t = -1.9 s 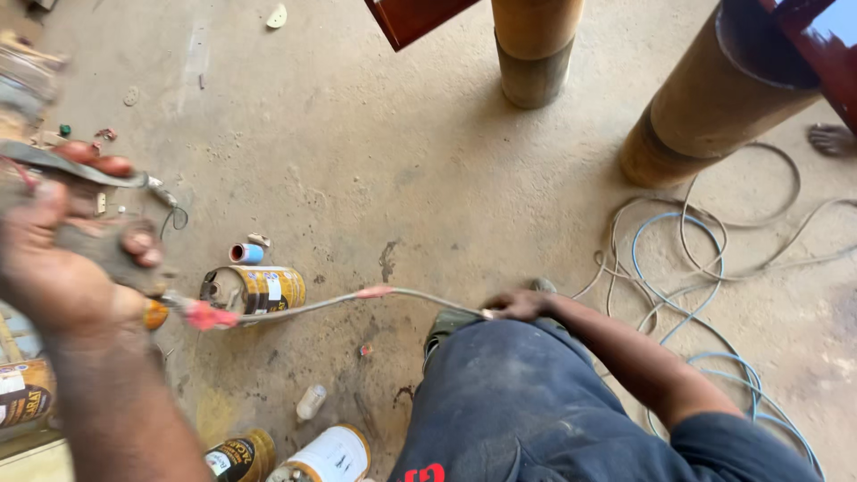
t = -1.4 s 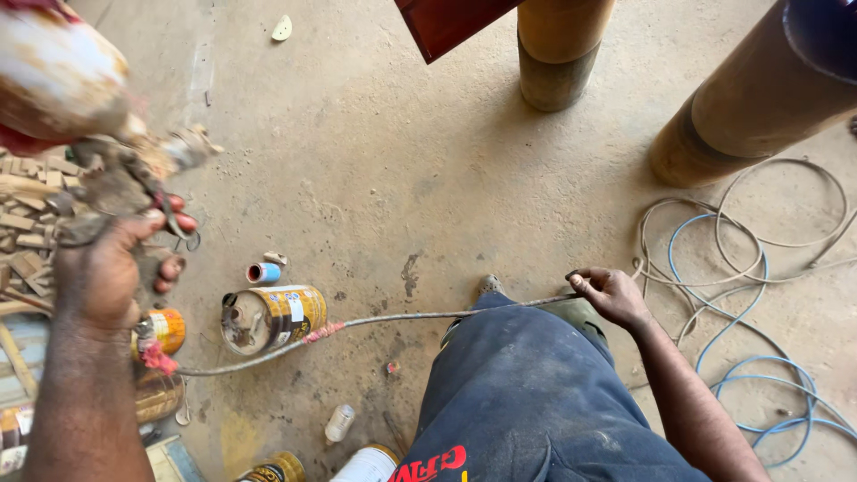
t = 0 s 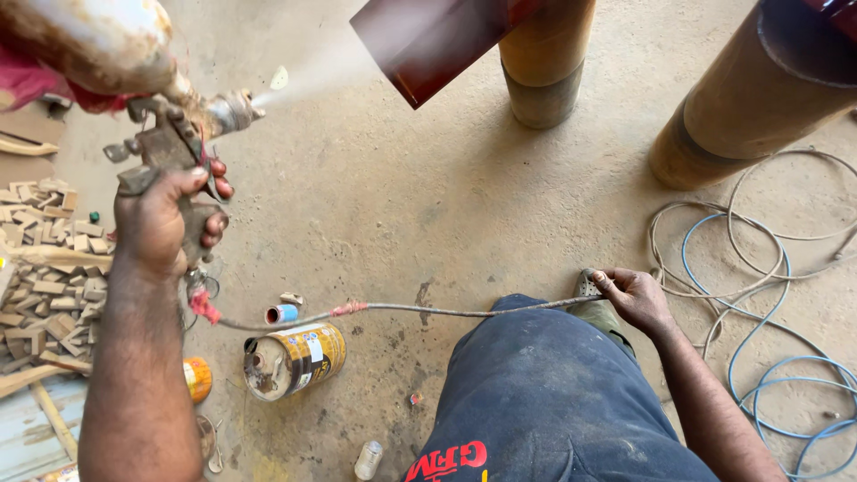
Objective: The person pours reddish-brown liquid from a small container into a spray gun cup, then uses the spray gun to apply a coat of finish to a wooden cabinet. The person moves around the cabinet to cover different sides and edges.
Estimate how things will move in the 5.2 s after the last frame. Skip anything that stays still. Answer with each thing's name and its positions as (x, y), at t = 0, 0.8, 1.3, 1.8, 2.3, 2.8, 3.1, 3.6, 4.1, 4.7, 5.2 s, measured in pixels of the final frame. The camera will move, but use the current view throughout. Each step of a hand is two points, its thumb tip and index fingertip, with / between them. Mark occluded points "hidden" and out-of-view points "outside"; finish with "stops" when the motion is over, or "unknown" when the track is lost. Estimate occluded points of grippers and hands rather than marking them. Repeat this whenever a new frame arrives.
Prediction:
spray gun with white cup and red rag: (167, 107) (217, 27) (245, 9) outside outside outside outside outside outside outside outside
long gray air hose with red tape: (578, 300) (586, 297) (611, 282) (619, 267) (628, 255) (644, 242) (653, 240) (658, 234) (663, 233) (672, 236) (677, 237)
left hand: (197, 170)/(212, 167) (243, 87)/(255, 89) (268, 83)/(283, 84) (289, 53)/(302, 54) (310, 10)/(320, 14) outside outside outside outside outside outside
right hand: (593, 277)/(594, 276) (601, 276)/(601, 276) (631, 260)/(626, 262) (638, 242)/(633, 248) (649, 230)/(646, 238) (666, 216)/(658, 221) (674, 214)/(666, 221) (683, 208)/(672, 216) (688, 208)/(678, 217) (700, 211)/(690, 219) (702, 213)/(692, 220)

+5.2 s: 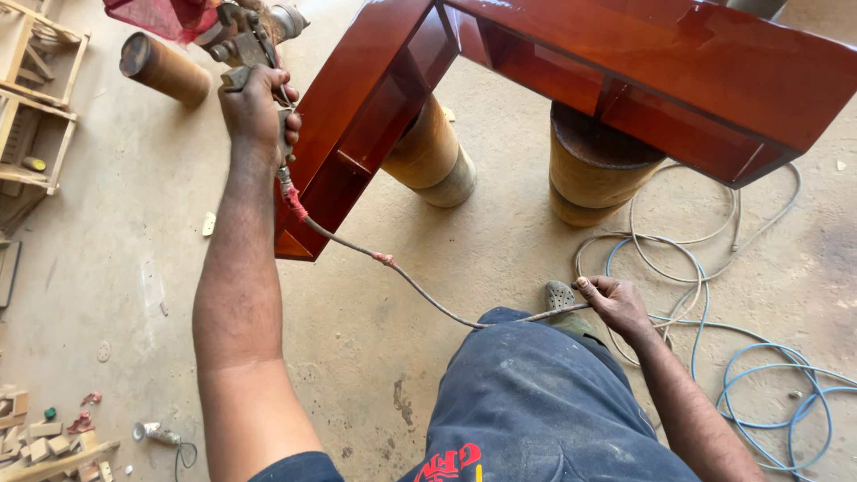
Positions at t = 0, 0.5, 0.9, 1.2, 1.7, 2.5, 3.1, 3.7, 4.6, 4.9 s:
spray gun with white cup and red rag: (252, 29) (237, 51) (162, 189) (105, 311) (178, 188) (244, 108) (112, 365) (256, 133) (190, 278) (121, 374)
long gray air hose with red tape: (570, 308) (566, 307) (538, 304) (521, 304) (542, 306) (567, 310) (517, 297) (564, 304) (538, 301) (523, 305)
left hand: (276, 78)/(283, 80) (262, 99)/(273, 104) (194, 232)/(206, 233) (144, 353)/(154, 349) (209, 231)/(221, 234) (262, 150)/(272, 160) (158, 414)/(169, 409) (277, 179)/(285, 189) (219, 331)/(224, 325) (168, 420)/(172, 408)
right hand: (580, 284)/(578, 287) (577, 283)/(576, 286) (542, 281)/(542, 283) (522, 282)/(523, 285) (545, 282)/(544, 285) (574, 287)/(573, 293) (515, 274)/(516, 280) (570, 280)/(568, 287) (541, 277)/(541, 285) (523, 281)/(524, 288)

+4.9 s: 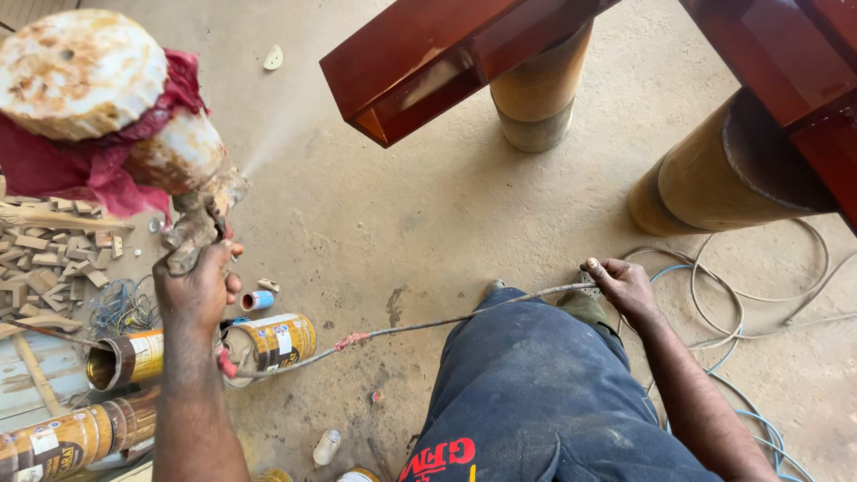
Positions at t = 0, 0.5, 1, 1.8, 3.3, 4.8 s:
spray gun with white cup and red rag: (194, 181) outside (369, 9) outside (737, 73) (790, 1)
long gray air hose with red tape: (576, 285) (617, 309) (617, 308) (617, 304) (676, 364) (676, 365)
left hand: (225, 244)/(230, 234) (396, 43)/(401, 61) (377, 75)/(382, 81) (393, 55)/(403, 51) (684, 139)/(691, 138) (710, 80)/(714, 82)
right hand: (590, 264)/(585, 269) (638, 290)/(630, 295) (641, 291)/(631, 296) (640, 285)/(632, 291) (715, 360)/(698, 359) (715, 361)/(696, 360)

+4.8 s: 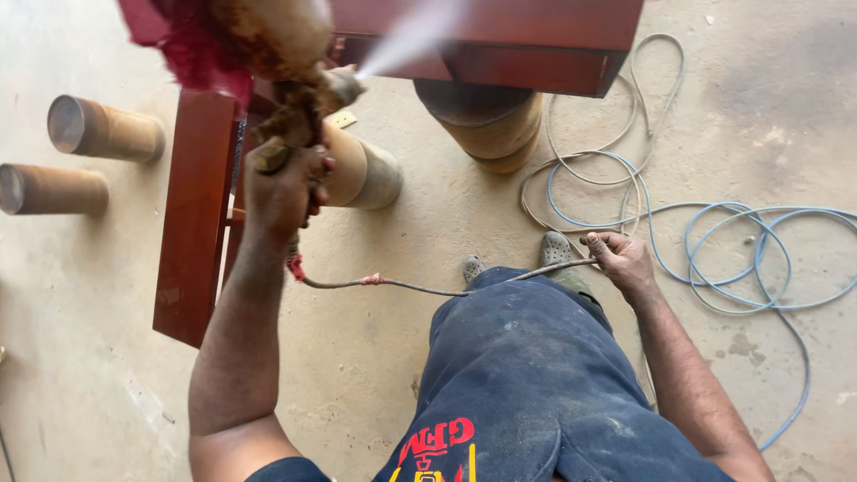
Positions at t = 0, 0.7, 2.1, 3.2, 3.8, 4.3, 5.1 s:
spray gun with white cup and red rag: (295, 83) (248, 51) (400, 11) (216, 43) (414, 38) (166, 37) (315, 63)
long gray air hose with red tape: (576, 262) (580, 266) (594, 280) (582, 274) (588, 281) (584, 279) (600, 268)
left hand: (316, 149)/(322, 145) (272, 108)/(279, 108) (402, 77)/(403, 72) (236, 80)/(242, 87) (397, 99)/(404, 97) (198, 59)/(209, 70) (335, 120)/(342, 126)
right hand: (589, 237)/(584, 245) (594, 241)/(589, 249) (612, 254)/(604, 261) (594, 249)/(588, 254) (603, 255)/(596, 260) (598, 253)/(591, 258) (611, 240)/(605, 247)

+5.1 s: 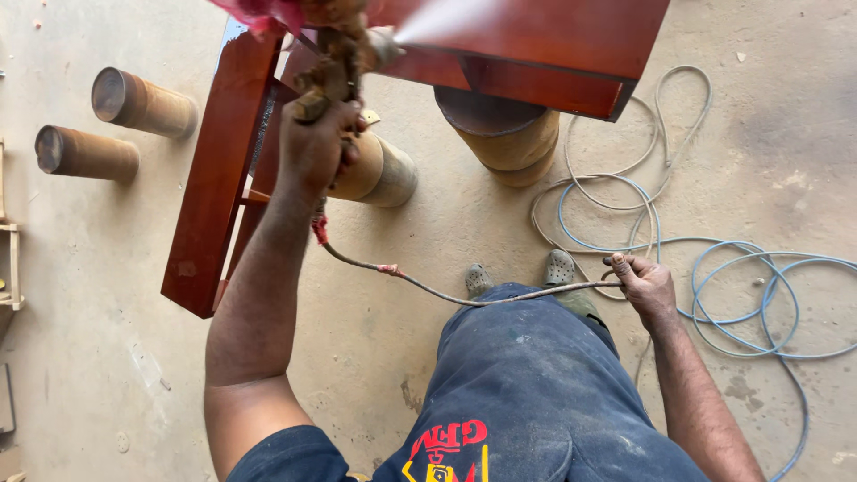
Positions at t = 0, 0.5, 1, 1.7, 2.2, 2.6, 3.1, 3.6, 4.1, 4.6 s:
spray gun with white cup and red rag: (337, 47) (358, 74) (179, 83) (524, 174) (635, 319) (679, 292) (817, 194) (823, 126) (766, 44) (704, 37)
long gray air hose with red tape: (600, 284) (619, 294) (635, 278) (741, 191) outside outside outside outside outside outside
left hand: (351, 103)/(357, 110) (360, 136)/(369, 135) (227, 127)/(232, 129) (591, 258)/(586, 238) (720, 316)/(702, 304) (770, 295)/(768, 295) outside outside outside/(778, 11) outside/(716, 2)
right hand: (614, 257)/(607, 264) (637, 268)/(628, 274) (653, 248)/(644, 253) (734, 156)/(722, 171) outside outside outside outside outside outside

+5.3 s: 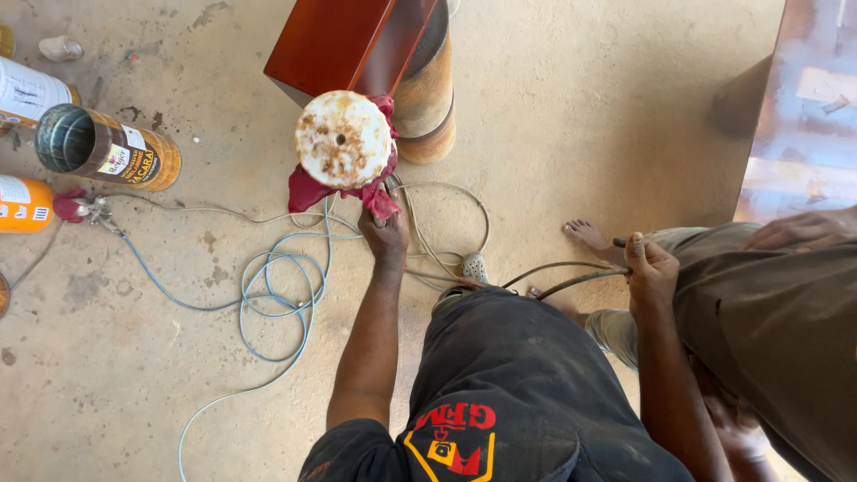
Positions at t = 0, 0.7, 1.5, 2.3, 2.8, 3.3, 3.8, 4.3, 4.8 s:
spray gun with white cup and red rag: (351, 151) (382, 92) (428, 52) outside (484, 198) (562, 76) outside (573, 51) (529, 193)
long gray air hose with red tape: (611, 273) (602, 190) (681, 114) (772, 32) outside outside outside outside outside
left hand: (390, 196)/(389, 198) (435, 118)/(439, 119) (476, 87)/(473, 91) (583, 7)/outside (532, 147)/(524, 145) (601, 30)/(580, 41) outside (633, 19)/(621, 28) (564, 143)/(568, 143)
right hand: (635, 237)/(619, 243) (617, 137)/(602, 155) (699, 58)/(681, 82) outside outside outside outside outside outside

